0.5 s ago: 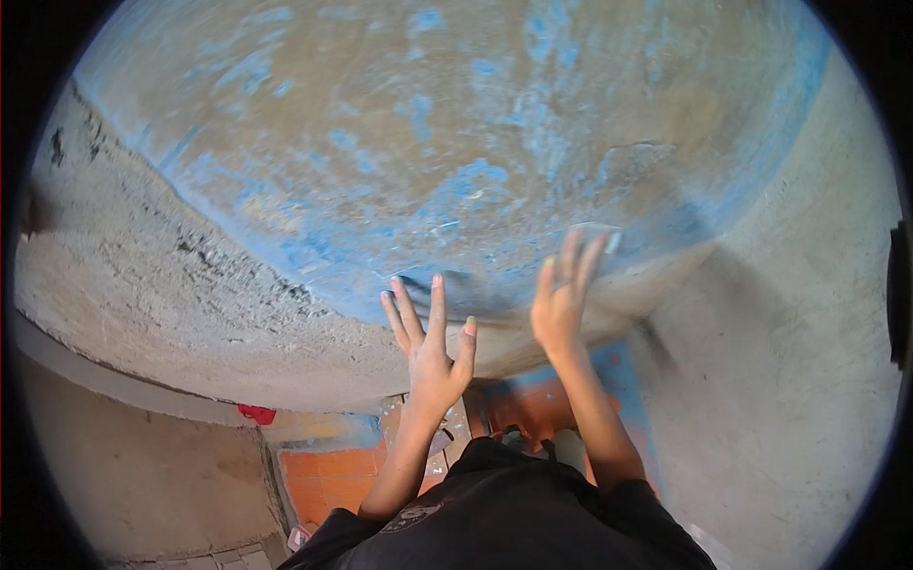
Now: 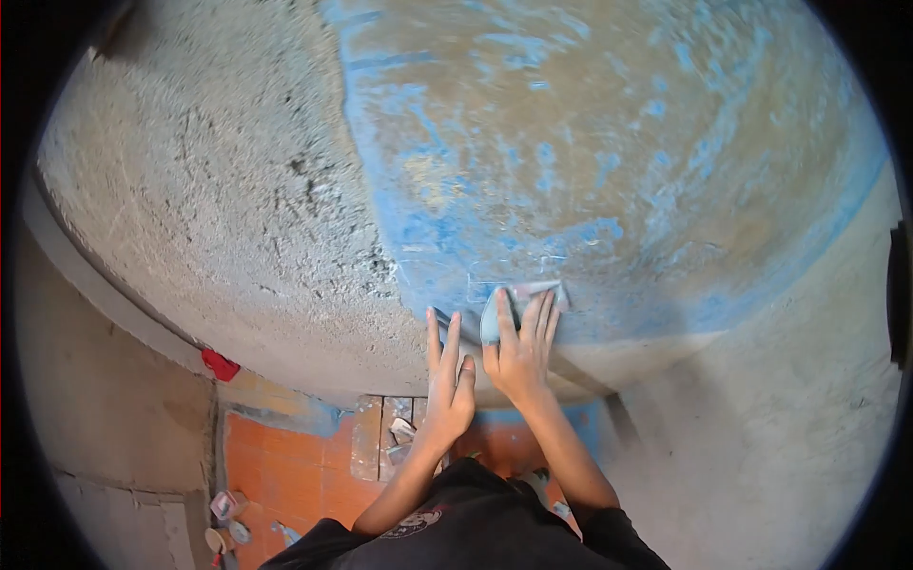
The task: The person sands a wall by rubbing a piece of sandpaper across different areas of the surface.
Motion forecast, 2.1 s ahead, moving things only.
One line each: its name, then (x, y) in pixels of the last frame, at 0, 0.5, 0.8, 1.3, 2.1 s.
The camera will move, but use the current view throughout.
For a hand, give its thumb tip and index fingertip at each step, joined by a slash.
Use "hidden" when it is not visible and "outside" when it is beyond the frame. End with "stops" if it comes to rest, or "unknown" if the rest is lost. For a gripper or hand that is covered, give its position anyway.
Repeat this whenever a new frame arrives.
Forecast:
folded piece of sandpaper: (524, 302) (526, 319) (526, 348) (624, 340) (720, 324)
left hand: (470, 362)/(454, 315) (443, 364)/(439, 324) (483, 364)/(469, 323) (565, 362)/(560, 313) (711, 332)/(706, 295)
right hand: (488, 328)/(495, 283) (497, 345)/(509, 307) (500, 364)/(522, 336) (587, 336)/(614, 328) (712, 335)/(722, 316)

